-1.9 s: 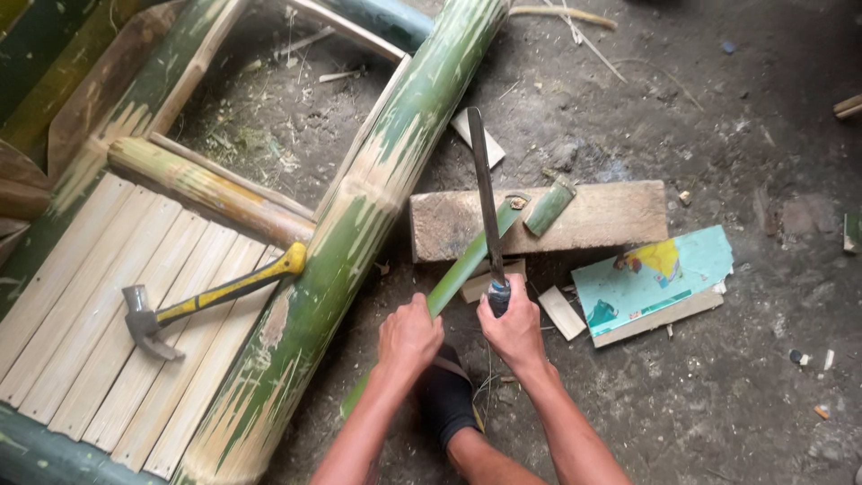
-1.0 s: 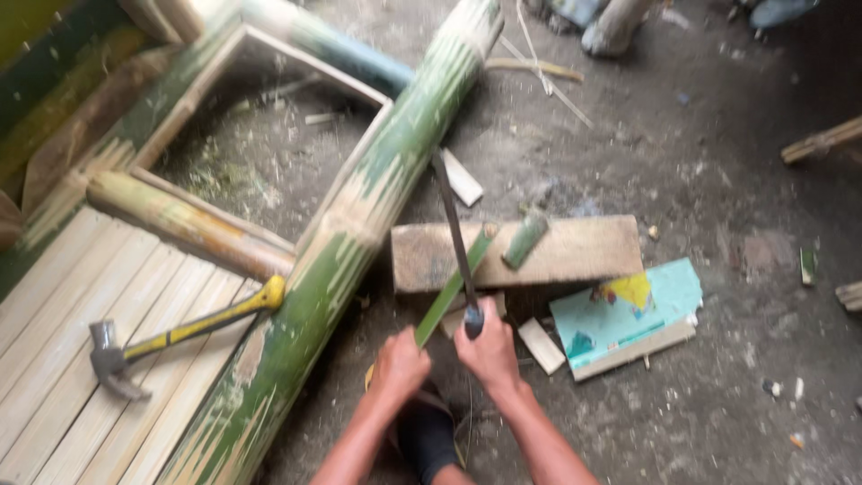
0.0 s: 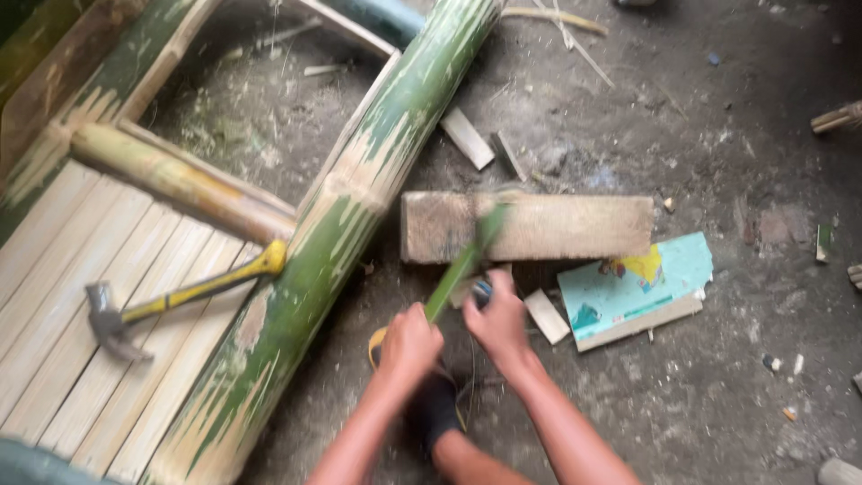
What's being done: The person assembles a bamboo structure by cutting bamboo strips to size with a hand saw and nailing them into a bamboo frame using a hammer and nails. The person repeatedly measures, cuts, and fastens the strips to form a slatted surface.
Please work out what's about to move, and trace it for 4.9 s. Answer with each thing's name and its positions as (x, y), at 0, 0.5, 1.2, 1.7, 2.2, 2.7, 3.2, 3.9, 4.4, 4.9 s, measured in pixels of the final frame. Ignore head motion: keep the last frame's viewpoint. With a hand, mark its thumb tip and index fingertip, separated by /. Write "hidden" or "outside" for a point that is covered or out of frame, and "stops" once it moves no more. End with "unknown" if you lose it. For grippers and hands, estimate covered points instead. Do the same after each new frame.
machete with dark handle: (481, 249) (452, 248) (324, 310) stops
yellow and black claw hammer: (182, 296) (182, 296) (182, 296) (182, 296) (182, 296) (198, 269) outside outside outside outside
green bamboo strip: (439, 299) (393, 342) (48, 397) (54, 395) outside stops
left hand: (431, 325)/(427, 315) (418, 316)/(416, 333) (56, 397)/(50, 395) outside (40, 484)/(45, 480) outside outside outside outside (91, 350)/(41, 333)
right hand: (468, 293)/(484, 278) (455, 318)/(485, 295) (100, 386)/(133, 372) (114, 393)/(112, 339) (47, 477)/(35, 455) (209, 286)/(207, 235) (14, 372)/(44, 360) (49, 339)/(98, 326) (75, 331)/(109, 317) (84, 314)/(108, 302)

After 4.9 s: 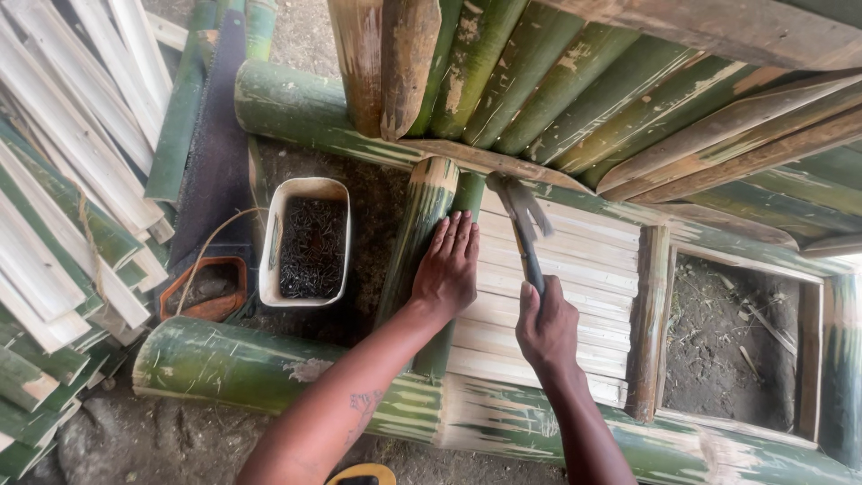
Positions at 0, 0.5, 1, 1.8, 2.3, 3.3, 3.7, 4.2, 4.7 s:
yellow and black claw hammer: (529, 263) (521, 239) (518, 239) (425, 289) (479, 389) outside outside (501, 475) (487, 464)
left hand: (465, 259)/(470, 220) (464, 259)/(472, 218) (468, 253)/(471, 215) (332, 218)/(331, 213) (356, 252)/(351, 255) (443, 358)/(438, 357) (442, 357)/(439, 357) (500, 280)/(501, 245) (485, 278)/(494, 249)
right hand: (528, 283)/(533, 288) (517, 255)/(528, 261) (519, 240)/(526, 252) (442, 286)/(439, 314) (493, 384)/(489, 411) (500, 470)/outside (493, 467)/outside (496, 469)/outside (481, 463)/outside

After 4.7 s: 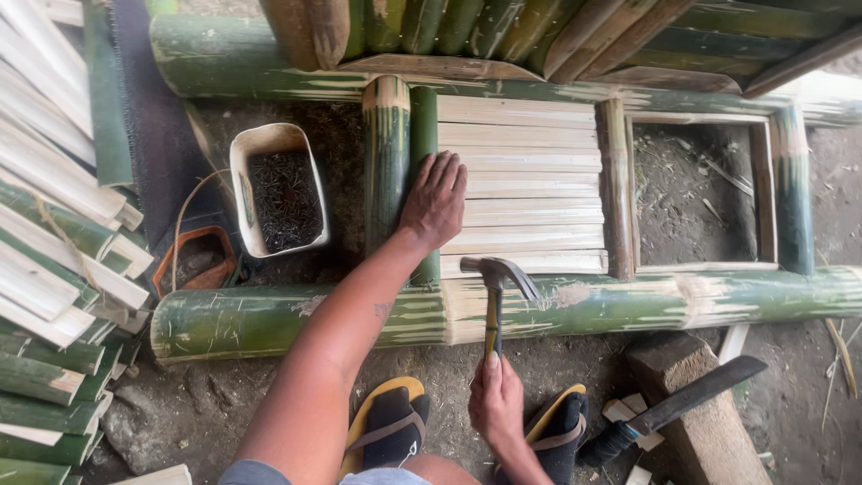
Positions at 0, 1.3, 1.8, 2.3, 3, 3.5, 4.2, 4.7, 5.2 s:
yellow and black claw hammer: (493, 339) (487, 338) (497, 318) (546, 273) stops
green bamboo strip: hidden hidden hidden hidden (11, 221) (421, 247) (445, 226) (448, 222) (454, 219)
left hand: (458, 192)/(461, 162) (464, 196)/(464, 166) (459, 182)/(462, 161) (228, 234)/(215, 212) (146, 289)/(119, 268) (281, 263)/(299, 272) (461, 188)/(434, 142) (461, 188)/(444, 152) (460, 218)/(471, 209)
right hand: (492, 353)/(480, 376) (485, 353)/(490, 361) (496, 334)/(497, 338) (293, 284)/(288, 262) (178, 330)/(158, 308) (480, 236)/(459, 200) (487, 267)/(504, 248) (440, 325)/(475, 290) (455, 326)/(480, 295)

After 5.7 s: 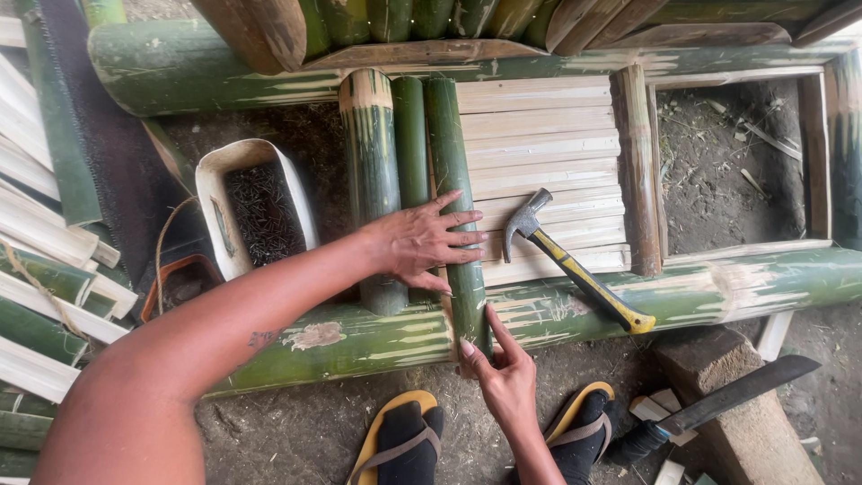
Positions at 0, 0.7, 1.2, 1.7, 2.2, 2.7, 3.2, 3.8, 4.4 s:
machete with dark handle: (714, 403) (714, 403) (695, 405) (800, 470) (813, 429) (795, 422) (830, 437) (818, 423) (800, 409)
green bamboo strip: (457, 222) (516, 232) (642, 334) (604, 392) (618, 399) (617, 403) (634, 406) (633, 407) (625, 404)
left hand: (446, 294)/(479, 253) (528, 314)/(537, 263) (694, 384)/(634, 340) (672, 391)/(621, 391) (694, 406)/(639, 400) (628, 419)/(615, 395) (623, 414)/(629, 401) (627, 408)/(628, 397) (611, 407)/(614, 399)
right hand: (463, 347)/(492, 306) (582, 368)/(584, 314) (629, 407)/(657, 425) (660, 462)/(679, 460) (686, 451)/(713, 443) (671, 435)/(680, 436) (703, 448)/(722, 449) (699, 436)/(720, 437) (682, 436)/(706, 434)

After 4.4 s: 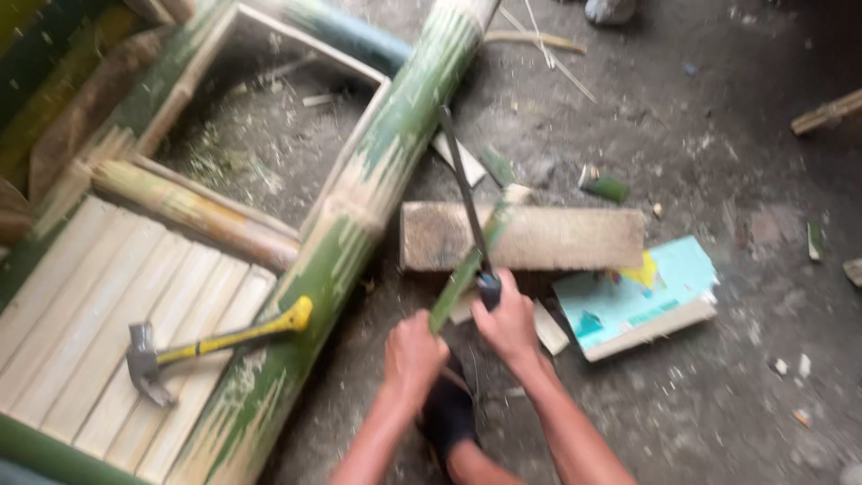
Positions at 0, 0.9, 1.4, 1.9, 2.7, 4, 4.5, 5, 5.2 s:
machete with dark handle: (467, 206) (518, 130) (533, 194) (486, 232) (486, 232) hidden hidden hidden hidden
yellow and black claw hammer: (217, 344) (217, 344) (217, 344) (217, 344) (217, 344) outside outside outside outside
green bamboo strip: (439, 317) (401, 261) (420, 275) (196, 354) (120, 365) (51, 407) stops
rectangular wooden block: (523, 237) (521, 238) (549, 275) (535, 286) (535, 286) hidden hidden hidden hidden
left hand: (432, 331)/(430, 323) (407, 261)/(394, 234) (428, 270)/(422, 256) (226, 335)/(186, 324) (54, 446)/outside outside outside outside outside
right hand: (477, 295)/(490, 272) (513, 207)/(529, 204) (522, 257)/(551, 241) (351, 290)/(351, 248) (146, 393)/(140, 359) outside outside/(85, 478) outside outside

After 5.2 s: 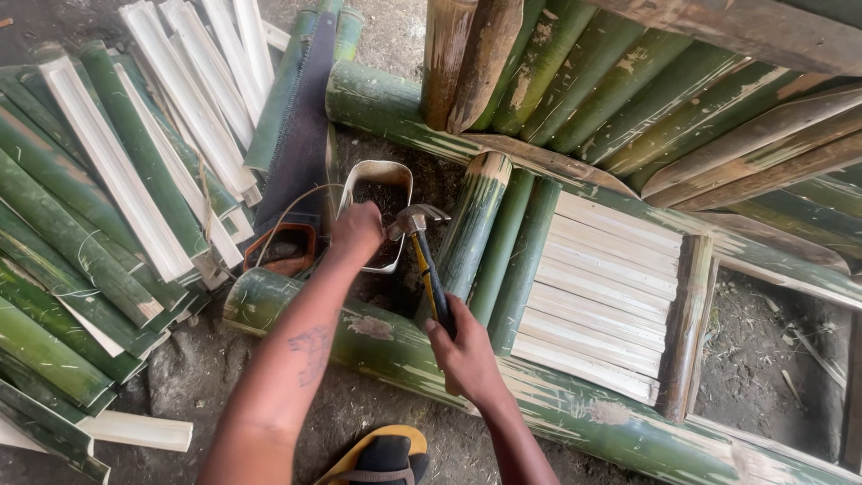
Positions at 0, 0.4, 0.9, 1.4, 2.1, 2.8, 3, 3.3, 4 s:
yellow and black claw hammer: (435, 294) (484, 302) (614, 265) (604, 249) (594, 244) (604, 261) (611, 245) (607, 241) (617, 225)
left hand: (382, 232)/(377, 234) (387, 209)/(392, 204) (546, 178)/(552, 165) (544, 188)/(542, 183) (542, 196)/(544, 190) (543, 240)/(538, 209) stops
right hand: (429, 323)/(436, 299) (474, 326)/(478, 301) (595, 278)/(585, 289) (589, 267)/(589, 279) (578, 262)/(587, 270) (592, 279)/(593, 289) (597, 262)/(602, 272) (599, 259)/(607, 266) (615, 236)/(617, 261)

